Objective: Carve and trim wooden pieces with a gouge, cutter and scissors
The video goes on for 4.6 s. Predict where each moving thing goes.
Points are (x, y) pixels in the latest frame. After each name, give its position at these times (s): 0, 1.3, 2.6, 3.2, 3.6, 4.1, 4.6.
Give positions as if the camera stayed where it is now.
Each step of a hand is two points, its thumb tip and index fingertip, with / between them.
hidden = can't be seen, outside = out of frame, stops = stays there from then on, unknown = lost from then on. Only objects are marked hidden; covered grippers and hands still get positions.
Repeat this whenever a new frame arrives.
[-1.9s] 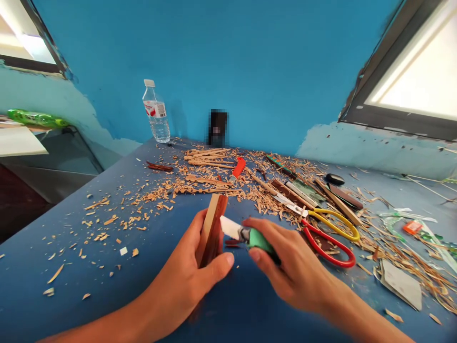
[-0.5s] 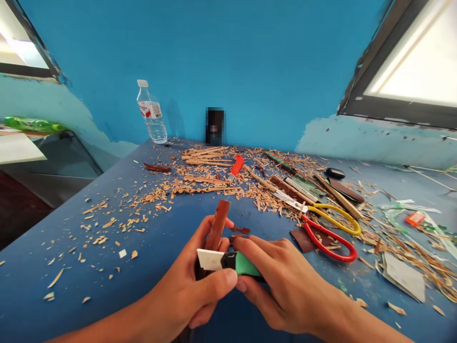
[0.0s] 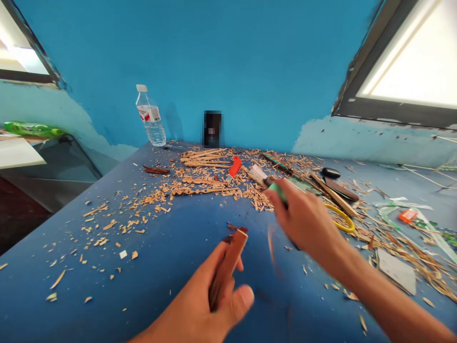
reddish-brown wooden block: (225, 272) hidden (214, 229) (195, 258) (208, 265) (226, 199) (249, 184)
green and black utility knife: (276, 191) (277, 180) (243, 227) (275, 199) (251, 244) (251, 197) (264, 149)
right hand: (267, 196)/(270, 200) (267, 183)/(269, 190) (234, 234)/(238, 226) (264, 203)/(264, 196) (243, 254)/(241, 239) (252, 200)/(253, 196) (254, 159)/(259, 154)

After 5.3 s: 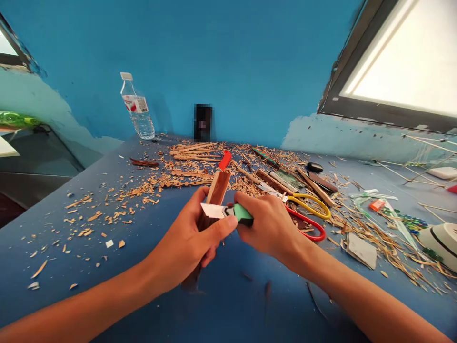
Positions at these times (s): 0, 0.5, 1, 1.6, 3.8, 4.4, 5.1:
reddish-brown wooden block: (207, 221) (211, 180) (213, 174) (202, 187) hidden hidden (200, 247)
green and black utility knife: (241, 213) (229, 171) (227, 137) (245, 156) (264, 170) (248, 226) (213, 223)
left hand: (238, 215)/(226, 207) (228, 167)/(226, 171) (225, 153)/(222, 156) (227, 181)/(218, 174) unknown
right hand: (239, 221)/(239, 216) (230, 174)/(235, 171) (223, 145)/(229, 141) (224, 158)/(228, 158) (245, 159)/(254, 165) (234, 225)/(256, 236) (202, 213)/(225, 222)

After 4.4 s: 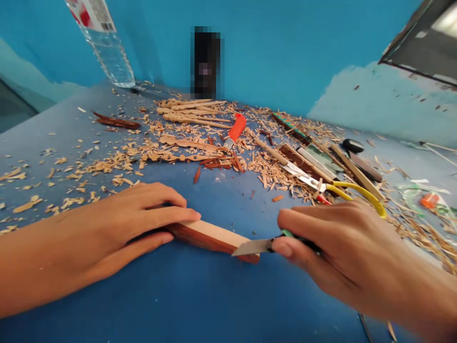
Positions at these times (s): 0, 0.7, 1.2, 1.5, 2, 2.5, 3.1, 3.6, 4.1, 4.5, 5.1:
reddish-brown wooden block: hidden (203, 269) (200, 270) (199, 272) (205, 269) (210, 266) (209, 261) (213, 258) (216, 254) (218, 257) (220, 257)
green and black utility knife: (289, 242) (221, 222) (221, 231) (233, 247) (234, 241) (226, 221) (249, 264) (245, 254) (251, 250) (263, 259) (271, 258)
right hand: (268, 243)/(299, 256) (205, 207)/(239, 218) (206, 219)/(239, 227) (214, 232)/(247, 238) (217, 226)/(251, 237) (210, 211)/(239, 225) (230, 249)/(262, 255) (231, 236)/(262, 244) (233, 236)/(264, 244) (244, 249)/(274, 254) (248, 246)/(276, 252)

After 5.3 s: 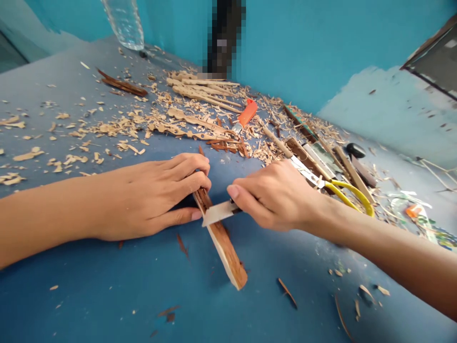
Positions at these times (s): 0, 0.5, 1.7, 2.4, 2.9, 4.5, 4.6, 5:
reddish-brown wooden block: (217, 232) (216, 233) (216, 234) (219, 234) (219, 235) (175, 142) (159, 106) (99, 44)
green and black utility knife: (241, 204) (234, 206) (239, 211) (266, 232) (238, 216) hidden (329, 330) (258, 195)
left hand: (199, 211)/(203, 200) (199, 210)/(203, 207) (200, 212)/(198, 208) (200, 211)/(203, 201) (203, 210)/(203, 202) (146, 136)/(162, 129) (130, 111)/(139, 81) (88, 71)/(76, 47)
right hand: (229, 190)/(254, 206) (220, 191)/(245, 203) (228, 196)/(252, 208) (252, 214)/(275, 228) (227, 199)/(257, 211) unknown

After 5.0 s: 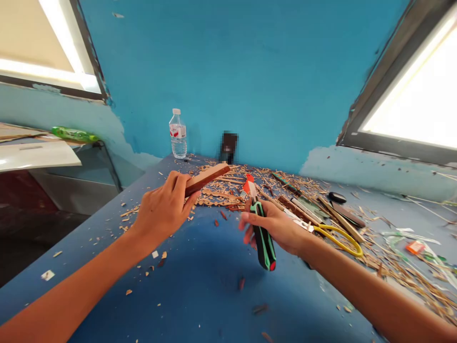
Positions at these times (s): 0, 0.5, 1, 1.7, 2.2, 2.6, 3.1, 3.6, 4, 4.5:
reddish-brown wooden block: (199, 181) (202, 195) (217, 225) (255, 209) (250, 226) (250, 235) (252, 235) (245, 244) (243, 251) (239, 245)
green and black utility knife: (261, 232) (292, 239) (280, 247) (275, 221) (305, 210) (283, 255) (275, 259) (304, 190) (274, 243) (263, 241)
left hand: (196, 191)/(190, 182) (206, 193)/(204, 201) (227, 221)/(223, 218) (280, 216)/(263, 212) (276, 237)/(261, 232) (274, 258)/(259, 242) (274, 249)/(261, 245) (277, 239)/(258, 241) (269, 246)/(255, 242) (261, 227)/(250, 239)
right hand: (242, 213)/(246, 219) (279, 240)/(272, 232) (277, 258)/(271, 234) (271, 227)/(271, 217) (297, 212)/(295, 212) (277, 265)/(275, 248) (272, 264)/(270, 248) (294, 189)/(295, 193) (267, 251)/(267, 240) (260, 243)/(262, 237)

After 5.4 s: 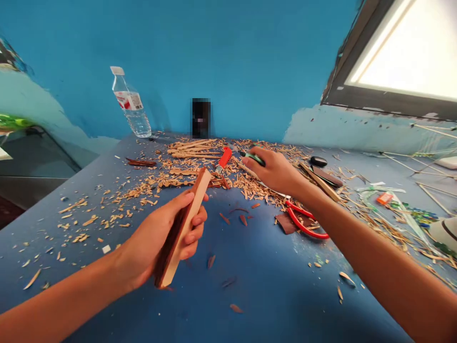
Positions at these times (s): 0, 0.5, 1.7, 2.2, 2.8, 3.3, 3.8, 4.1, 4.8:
reddish-brown wooden block: (183, 229) (195, 240) (144, 199) (139, 190) (178, 244) (187, 236) (185, 229) (183, 239) (192, 252)
green and black utility knife: (255, 159) (235, 225) (188, 164) (195, 139) (251, 214) (263, 214) (259, 216) (263, 225) (247, 257)
left hand: (200, 194)/(205, 205) (222, 227)/(213, 221) (171, 166)/(168, 173) (166, 161)/(166, 168) (200, 204)/(200, 209) (193, 226)/(205, 218) (194, 228)/(205, 226) (191, 245)/(206, 236) (205, 263)/(212, 243)
right hand: (243, 158)/(248, 164) (225, 233)/(232, 222) (166, 166)/(173, 161) (180, 145)/(191, 142) (242, 220)/(237, 212) (253, 206)/(244, 198) (247, 221)/(247, 221) (252, 231)/(245, 228) (240, 260)/(237, 256)

